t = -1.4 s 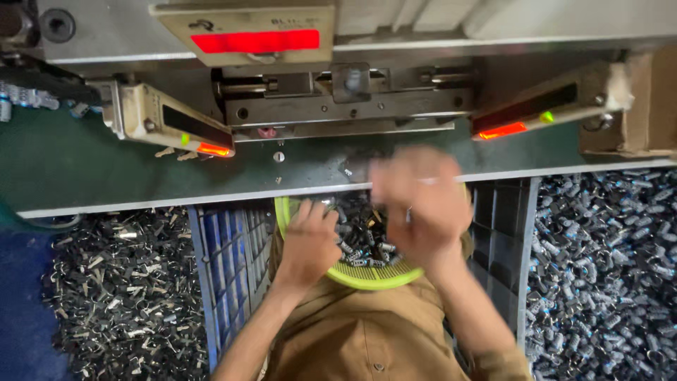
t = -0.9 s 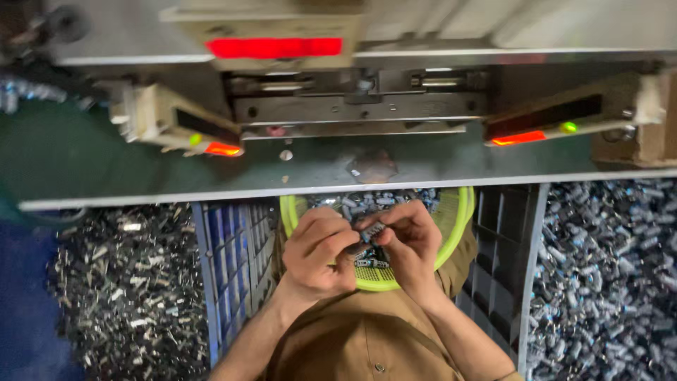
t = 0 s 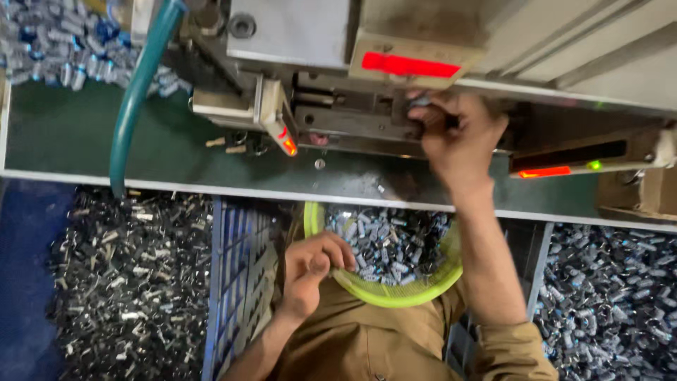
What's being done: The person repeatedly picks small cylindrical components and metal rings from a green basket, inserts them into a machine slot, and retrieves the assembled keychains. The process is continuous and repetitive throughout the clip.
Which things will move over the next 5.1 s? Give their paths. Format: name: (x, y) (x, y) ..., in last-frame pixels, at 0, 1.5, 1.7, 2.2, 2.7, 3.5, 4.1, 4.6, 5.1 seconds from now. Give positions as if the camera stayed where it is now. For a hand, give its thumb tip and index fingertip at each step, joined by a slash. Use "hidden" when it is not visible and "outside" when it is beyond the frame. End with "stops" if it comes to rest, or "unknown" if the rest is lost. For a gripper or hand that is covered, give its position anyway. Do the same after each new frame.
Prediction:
small grey-blue cylindrical component: hidden (443, 164) (418, 104) (405, 111) (405, 111) hidden hidden hidden hidden
small grey-blue cylindrical component: hidden hidden hidden hidden (388, 256) (415, 102) (411, 109) (411, 109) hidden
small grey-blue cylindrical component: hidden hidden hidden hidden hidden hidden (362, 255) (384, 255) (422, 123)
left hand: (326, 258)/(342, 265) (207, 245)/(252, 231) (342, 259)/(347, 248) (344, 247)/(353, 242) (368, 266)/(380, 254) (342, 263)/(345, 258) (347, 273)/(343, 271) (363, 263)/(369, 255) (350, 267)/(353, 250)
right hand: (421, 100)/(420, 101) (438, 162)/(467, 158) (433, 103)/(434, 98) (412, 206)/(407, 199) (390, 268)/(401, 253) (431, 113)/(439, 112) (364, 255)/(361, 237) (378, 257)/(395, 246) (433, 135)/(443, 125)

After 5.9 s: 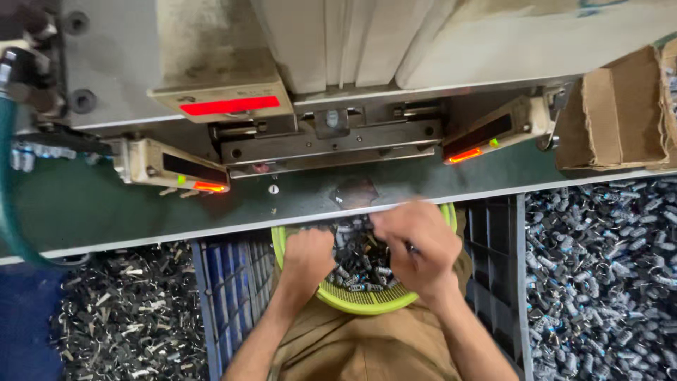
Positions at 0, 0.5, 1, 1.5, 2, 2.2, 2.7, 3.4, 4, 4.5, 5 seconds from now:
small grey-blue cylindrical component: hidden (366, 265) (371, 261) (379, 162) (339, 116) (340, 117) (340, 117) hidden hidden hidden hidden
small grey-blue cylindrical component: hidden hidden hidden hidden hidden (331, 240) (357, 253) (335, 113) (330, 120) (330, 120) hidden
small grey-blue cylindrical component: hidden hidden hidden hidden hidden hidden hidden hidden hidden (373, 263) (388, 235)
left hand: (325, 246)/(324, 245) (344, 267)/(344, 258) (361, 269)/(355, 262) (326, 265)/(328, 256) (298, 257)/(319, 269) (314, 266)/(319, 270) (338, 272)/(333, 269) (329, 245)/(325, 237) (347, 258)/(341, 256) (366, 274)/(361, 257) (347, 274)/(344, 268)
right hand: (389, 221)/(380, 221) (364, 272)/(365, 250) (375, 265)/(376, 251) (379, 166)/(393, 162) (369, 149)/(354, 144) (346, 241)/(343, 226) (359, 251)/(373, 245) (354, 116)/(345, 116) (382, 257)/(387, 240) (384, 264)/(388, 256) (385, 233)/(399, 225)

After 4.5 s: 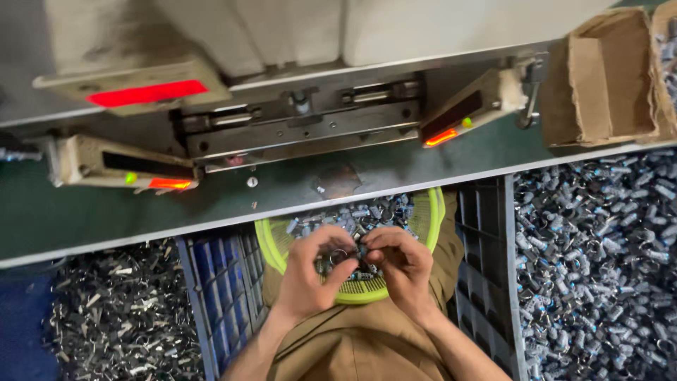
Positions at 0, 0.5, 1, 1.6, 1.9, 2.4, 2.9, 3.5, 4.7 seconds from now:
small grey-blue cylindrical component: (362, 251) (376, 221) (310, 99) (313, 103) (313, 103) hidden hidden hidden hidden
small grey-blue cylindrical component: hidden hidden hidden (342, 249) (342, 242) (304, 102) (304, 103) (304, 103) hidden
left hand: (352, 262)/(346, 246) (332, 264)/(328, 258) (293, 265)/(314, 270) (331, 257)/(324, 249) (319, 264)/(323, 253) (247, 271)/(288, 265) (330, 262)/(327, 239) (317, 260)/(316, 251) (317, 277)/(317, 275)
right hand: (373, 251)/(377, 243) (371, 220)/(385, 211) (327, 105)/(306, 98) (356, 253)/(356, 241) (346, 244)/(356, 230) (347, 124)/(340, 114) (361, 212)/(350, 219) (324, 239)/(314, 218) (341, 255)/(346, 244)

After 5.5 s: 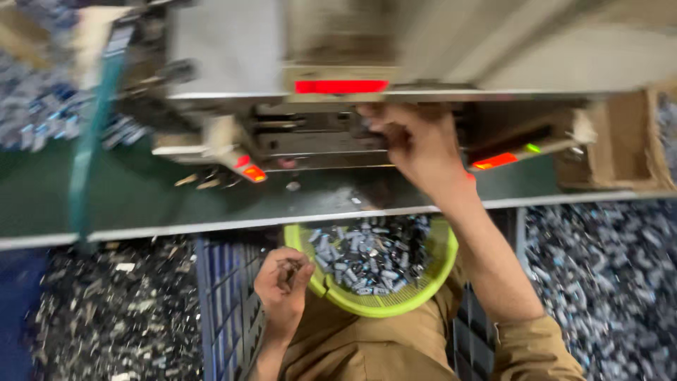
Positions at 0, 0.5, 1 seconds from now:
left hand: (311, 268)/(301, 260) (344, 255)/(345, 247) (354, 264)/(351, 247)
right hand: (398, 136)/(381, 128) (375, 244)/(381, 234) (379, 270)/(372, 263)

